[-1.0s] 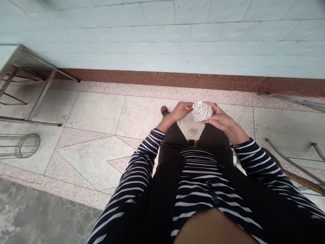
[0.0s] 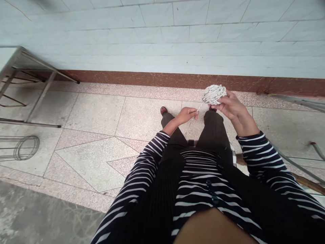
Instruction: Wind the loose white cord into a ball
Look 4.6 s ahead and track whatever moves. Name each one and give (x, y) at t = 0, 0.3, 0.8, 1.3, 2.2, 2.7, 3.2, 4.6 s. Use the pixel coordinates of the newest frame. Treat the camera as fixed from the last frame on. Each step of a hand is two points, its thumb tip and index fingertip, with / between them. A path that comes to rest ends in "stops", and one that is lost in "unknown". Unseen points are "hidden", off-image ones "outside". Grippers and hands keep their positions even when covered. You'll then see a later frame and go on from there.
ball of white cord: (214, 95) (206, 105) (210, 110) (215, 87) (214, 92) (225, 81) (201, 90) (218, 84)
left hand: (198, 113)/(196, 119) (199, 112)/(195, 118) (197, 107)/(195, 113) (199, 111)/(200, 115) (200, 109)/(198, 114) (194, 117)/(193, 120) (203, 100)/(201, 95) (199, 116)/(192, 124)
right hand: (212, 100)/(214, 91) (206, 110)/(209, 100) (213, 115)/(207, 106) (212, 89)/(219, 86) (212, 99)/(216, 90) (220, 86)/(230, 81) (196, 97)/(204, 86) (214, 92)/(222, 79)

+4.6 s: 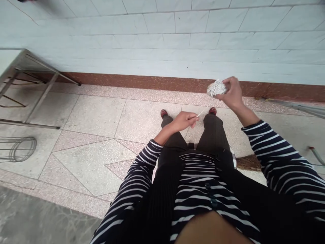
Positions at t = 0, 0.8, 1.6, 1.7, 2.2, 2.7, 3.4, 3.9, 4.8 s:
ball of white cord: (217, 88) (219, 93) (223, 87) (220, 90) (211, 113) (212, 104) (230, 101) (214, 107) (205, 116)
left hand: (199, 119)/(192, 127) (200, 120)/(195, 126) (202, 121)/(198, 128) (201, 121)/(196, 127) (201, 113)/(199, 118) (201, 117)/(197, 123) (198, 118)/(198, 123) unknown
right hand: (213, 96)/(221, 84) (214, 103)/(222, 92) unknown

